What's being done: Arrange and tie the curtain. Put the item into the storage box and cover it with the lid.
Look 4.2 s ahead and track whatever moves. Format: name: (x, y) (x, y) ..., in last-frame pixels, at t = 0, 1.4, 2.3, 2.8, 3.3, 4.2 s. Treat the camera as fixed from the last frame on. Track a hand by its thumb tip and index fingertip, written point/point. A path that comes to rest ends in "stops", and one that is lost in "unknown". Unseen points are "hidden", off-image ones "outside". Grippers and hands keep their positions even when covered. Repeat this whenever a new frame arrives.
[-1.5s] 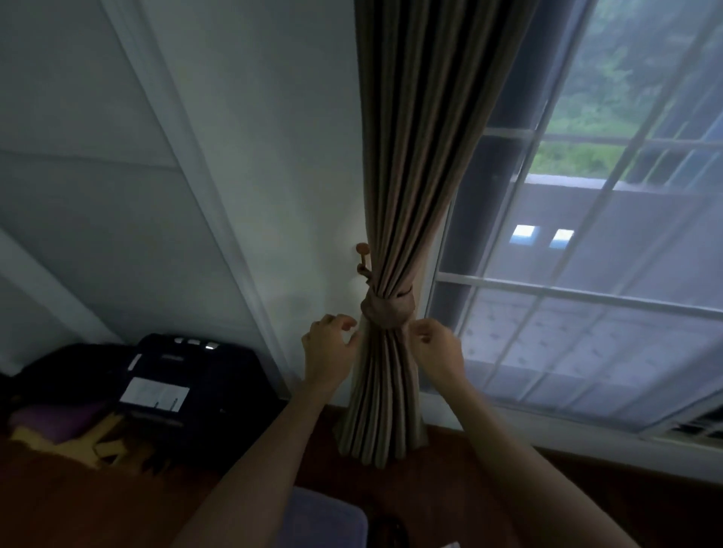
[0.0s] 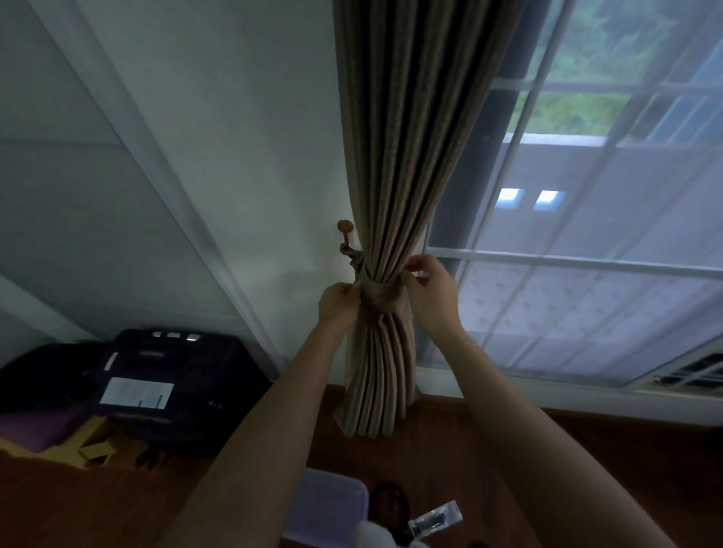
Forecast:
left hand: (358, 278)/(362, 303) (386, 316)/(373, 321) (281, 391)/(266, 332) (270, 516)/(254, 459) (295, 508)/(282, 480) (285, 506)/(279, 490)
right hand: (405, 270)/(403, 262) (405, 310)/(406, 312) (374, 390)/(401, 352) outside/(374, 511) (350, 539)/(362, 520) (361, 524)/(368, 517)

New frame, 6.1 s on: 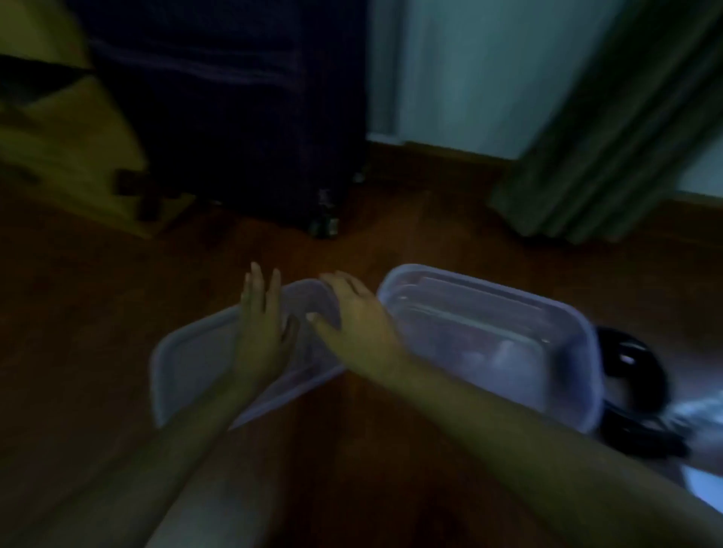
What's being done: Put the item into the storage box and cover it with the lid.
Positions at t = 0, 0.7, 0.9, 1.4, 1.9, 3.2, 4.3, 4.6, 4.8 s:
clear plastic lid: (249, 353) (281, 344) stops
small white carton: (705, 488) outside outside (510, 320) (451, 320) (441, 316) stops
coiled black belt: (630, 371) (630, 371) (630, 371) (630, 371) (630, 371) (679, 400) (513, 359) (518, 360) (528, 364)
white packet with dark strap: (695, 414) (695, 414) (695, 414) (695, 414) (695, 414) outside (639, 356) (627, 363) (611, 366)
left hand: (292, 315)/(268, 280) outside/(705, 485) outside (491, 306)/(490, 289) (424, 317)/(436, 276) (655, 348)/(650, 342) (481, 322)/(481, 318) (486, 321)/(485, 319) (505, 315)/(502, 306)
right hand: (309, 312)/(324, 272) outside outside (542, 342)/(536, 318) (465, 328)/(464, 320) outside (638, 385)/(626, 374) (625, 392)/(617, 386) (613, 394)/(613, 372)

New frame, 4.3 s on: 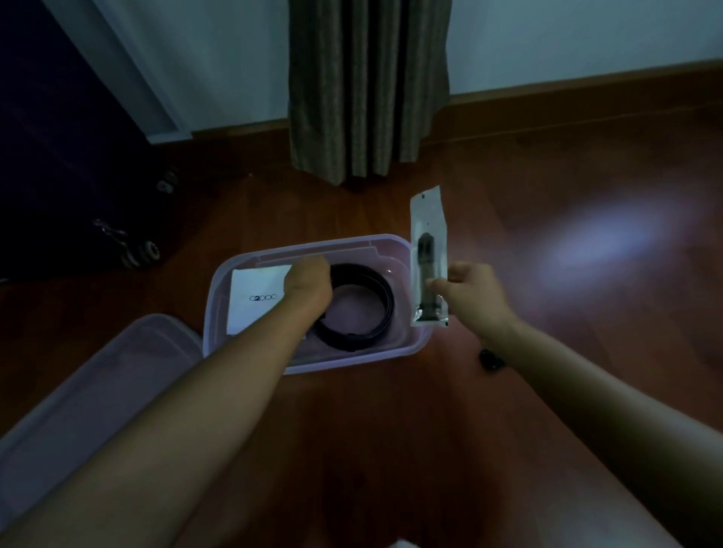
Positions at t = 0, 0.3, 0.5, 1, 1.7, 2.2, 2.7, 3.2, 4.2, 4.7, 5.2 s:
clear plastic lid: (90, 412) (90, 412) (90, 412) (90, 412) (90, 412) (90, 412) (90, 412) (90, 412) (90, 412) (149, 353) (211, 289)
white packet with dark strap: (428, 258) (423, 268) (414, 276) (386, 270) (395, 268) (390, 304) stops
small black oblong case: (493, 359) (493, 359) (493, 359) (493, 359) (493, 359) (493, 359) (488, 329) (340, 315) hidden hidden hidden
left hand: (313, 287)/(315, 282) (315, 284)/(318, 282) (320, 272)/(318, 265) (290, 321)/(267, 282) (288, 319)/(259, 283) (290, 318)/(261, 282) (286, 316)/(257, 280) (259, 309)/(229, 280) (71, 379)/(10, 367) unknown
right hand: (434, 283)/(422, 278) (428, 293)/(422, 291) (422, 299)/(417, 280) (408, 300)/(411, 256) (396, 309)/(395, 287) (474, 327)/(493, 316) (485, 306)/(489, 306) (347, 324)/(345, 320) (151, 325)/(155, 287) unknown

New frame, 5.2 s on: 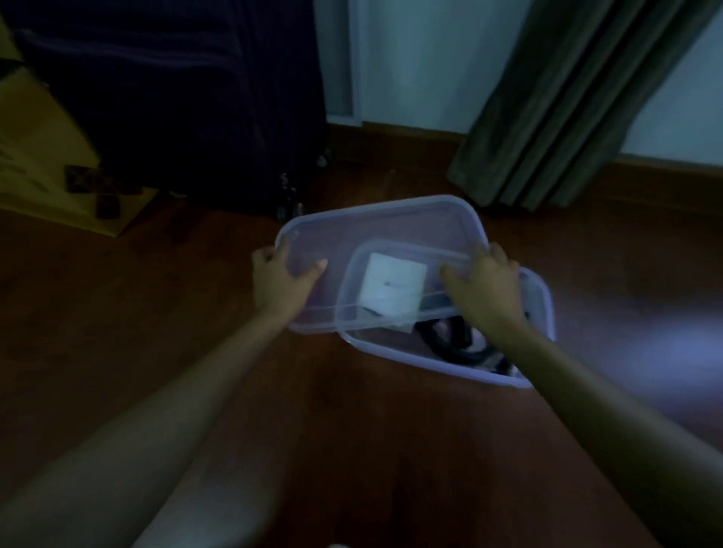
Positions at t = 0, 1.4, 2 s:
clear plastic lid: (382, 262) (454, 303) (412, 220)
clear plastic storage box: (446, 314) (445, 310) (401, 235)
left hand: (323, 259)/(287, 232) (393, 339)/(382, 281) (349, 275)/(349, 229)
right hand: (445, 266)/(472, 248) (497, 378)/(554, 303) (458, 272)/(482, 210)

